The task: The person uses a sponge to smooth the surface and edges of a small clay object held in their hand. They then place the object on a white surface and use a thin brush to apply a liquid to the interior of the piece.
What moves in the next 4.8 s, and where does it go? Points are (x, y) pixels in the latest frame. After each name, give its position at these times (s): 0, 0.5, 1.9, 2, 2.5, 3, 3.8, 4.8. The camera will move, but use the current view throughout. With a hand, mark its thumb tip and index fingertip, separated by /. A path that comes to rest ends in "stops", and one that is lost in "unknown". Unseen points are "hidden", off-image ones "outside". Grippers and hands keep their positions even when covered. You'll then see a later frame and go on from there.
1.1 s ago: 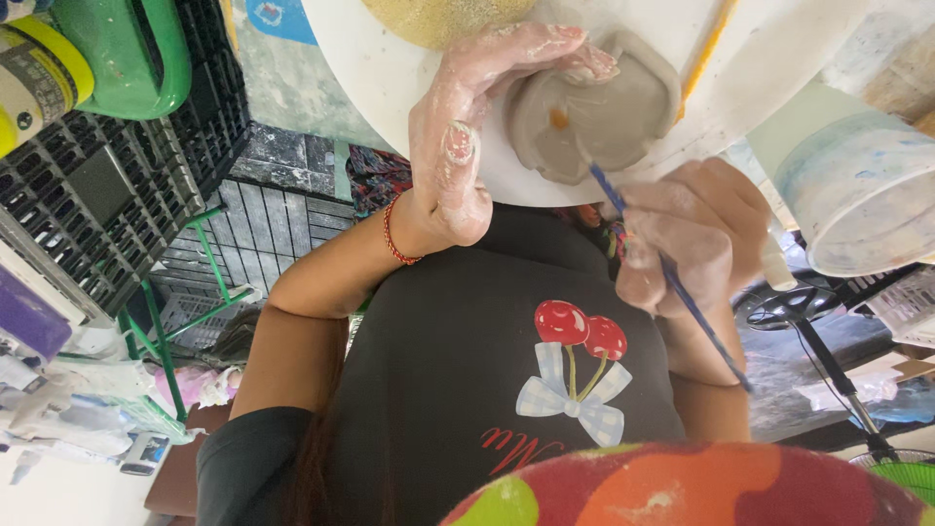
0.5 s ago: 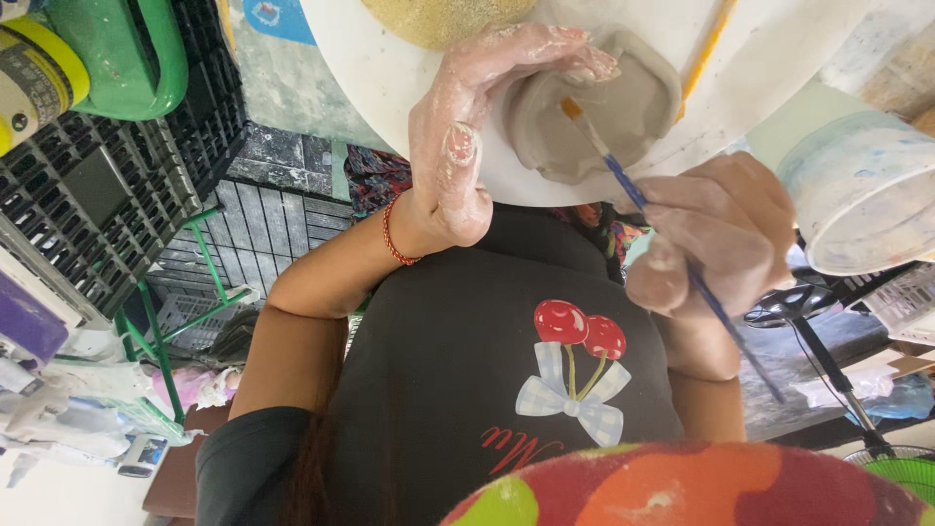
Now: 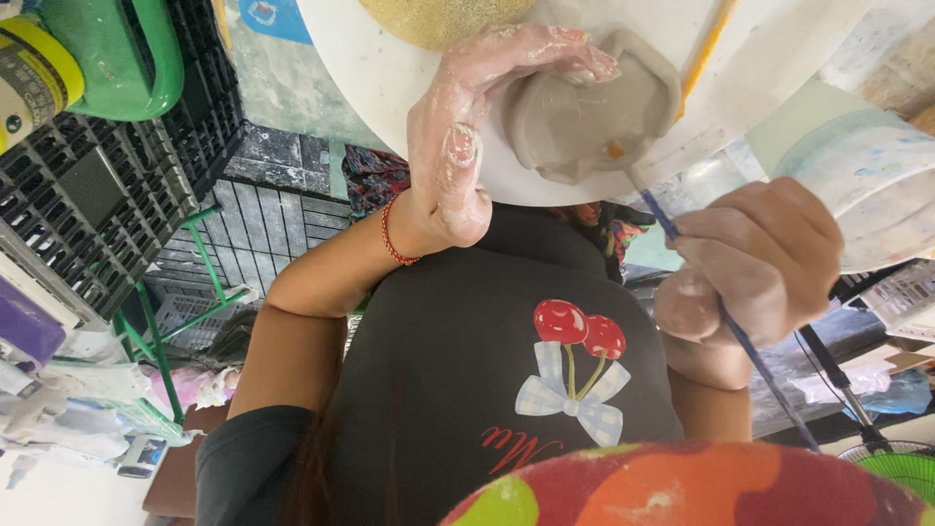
thin blue paintbrush: (711, 295) (661, 249) (734, 241) (730, 214) (740, 144) (750, 235) (734, 174) (737, 128)
left hand: (460, 126)/(546, 33) (467, 129)/(549, 36) (477, 125)/(552, 32) (479, 125)/(552, 33) (486, 125)/(556, 34) (479, 122)/(556, 32) (469, 126)/(547, 31) (470, 125)/(549, 29)
right hand: (685, 286)/(698, 240) (635, 246)/(661, 211) (749, 226)/(718, 222) (780, 211)/(733, 202) (747, 119)/(721, 144) (695, 166)/(709, 170) (658, 155)/(665, 162) (690, 115)/(680, 131)

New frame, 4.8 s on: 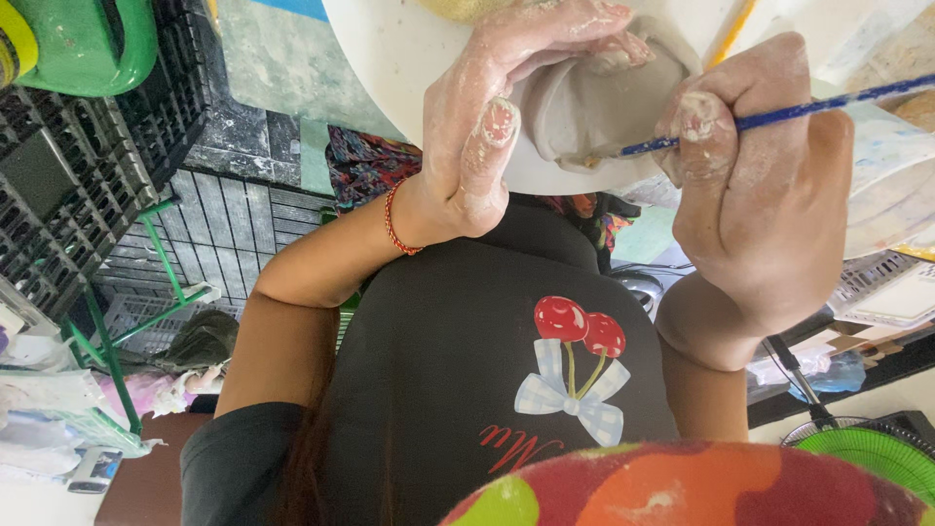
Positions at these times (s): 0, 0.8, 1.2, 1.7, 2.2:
thin blue paintbrush: (760, 120) (745, 224) (759, 205) (765, 185) (798, 182)
right hand: (715, 106)/(700, 123) (704, 185)/(683, 195) (736, 170)/(721, 184) (766, 167)/(759, 152) (822, 184)/(794, 150)

